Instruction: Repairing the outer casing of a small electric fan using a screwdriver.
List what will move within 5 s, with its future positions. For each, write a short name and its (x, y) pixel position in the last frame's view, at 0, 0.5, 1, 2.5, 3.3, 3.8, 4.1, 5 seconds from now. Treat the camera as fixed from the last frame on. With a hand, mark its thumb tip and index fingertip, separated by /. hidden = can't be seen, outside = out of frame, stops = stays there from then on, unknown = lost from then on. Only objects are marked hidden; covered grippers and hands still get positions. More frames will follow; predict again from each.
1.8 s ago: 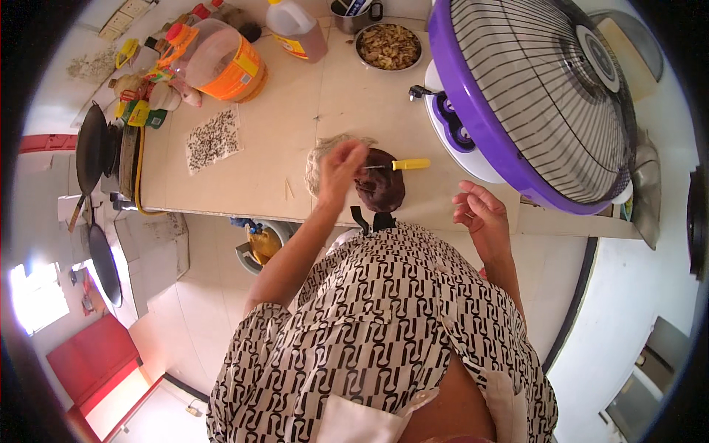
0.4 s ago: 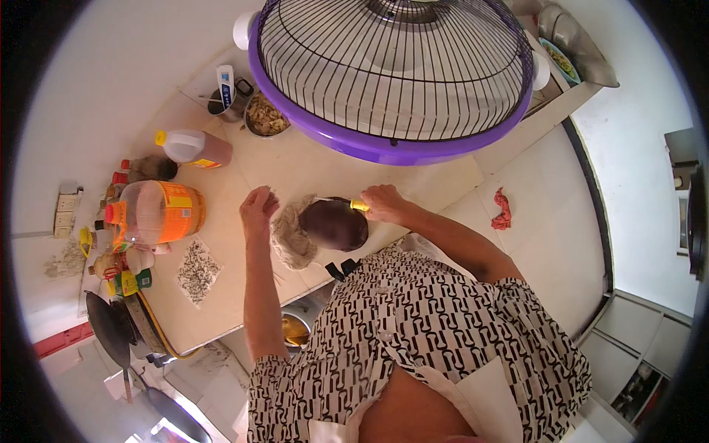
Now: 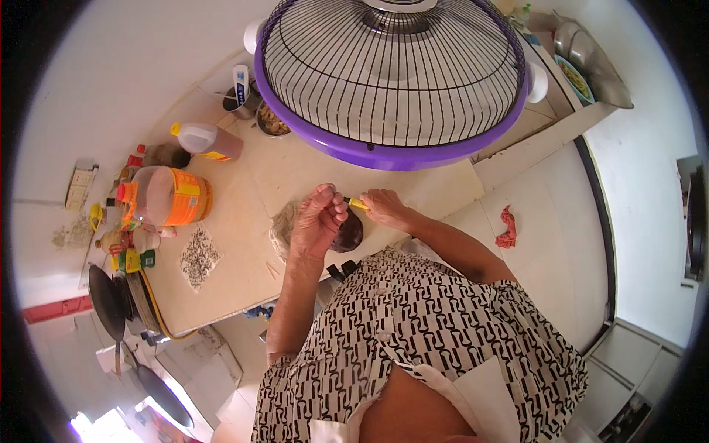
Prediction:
yellow-handled screwdriver: (356, 203) (359, 217) stops
small metal screw: hidden (336, 226) (342, 237) (363, 229) (351, 182) hidden hidden hidden
left hand: (323, 190)/(330, 189) (333, 229)/(330, 228) (341, 245)/(339, 242) (360, 229)/(361, 223) (339, 183)/(340, 172) (356, 184)/(369, 174) (351, 197)/(374, 177) (364, 196)/(378, 173)
right hand: (365, 210)/(367, 201) (341, 233)/(336, 229) (347, 238)/(345, 245) (374, 235)/(367, 228) (395, 233)/(393, 219) (384, 246)/(381, 231) (389, 244)/(384, 231) (398, 212)/(398, 197)

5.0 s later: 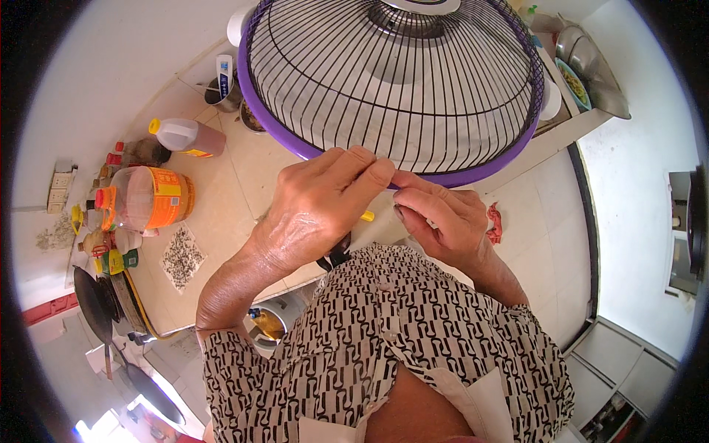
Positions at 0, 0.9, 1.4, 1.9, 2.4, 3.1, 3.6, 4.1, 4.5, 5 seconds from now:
small metal screw: hidden (381, 177) (382, 180) (385, 182) (388, 185) (395, 187) (393, 190) (391, 190) (399, 200) (394, 203)
left hand: (366, 192)/(382, 168) (367, 196)/(370, 178) (364, 200)/(373, 186) (372, 203)/(377, 183) (370, 215)/(386, 185) (377, 208)/(388, 191) (381, 208)/(390, 193) (377, 206)/(382, 197) (384, 204)/(379, 198) (381, 194)/(390, 198)

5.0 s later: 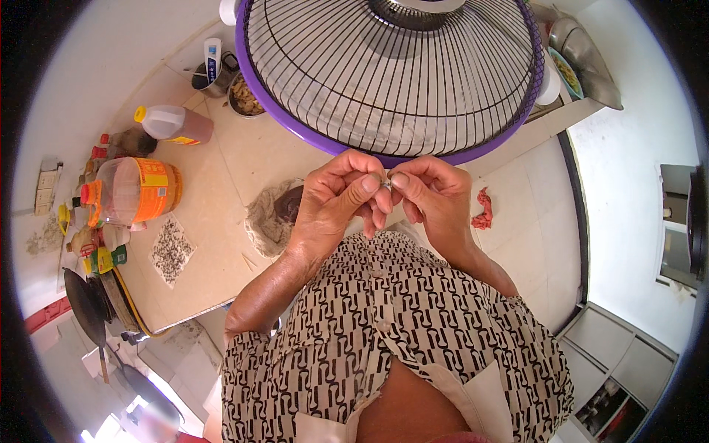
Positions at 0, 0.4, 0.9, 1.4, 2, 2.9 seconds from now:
small metal screw: (387, 182) (385, 178) (387, 190) (389, 182) (392, 184) (388, 207)
left hand: (373, 172)/(382, 176) (378, 177)/(381, 179) (378, 180)/(380, 181) (382, 184)/(384, 184) (383, 184)/(383, 182) (379, 197)/(379, 193)
right hand: (395, 177)/(391, 177) (393, 172)/(389, 176) (391, 177)/(387, 180) (394, 181)/(392, 184) (395, 181)/(392, 183) (394, 192)/(390, 195)

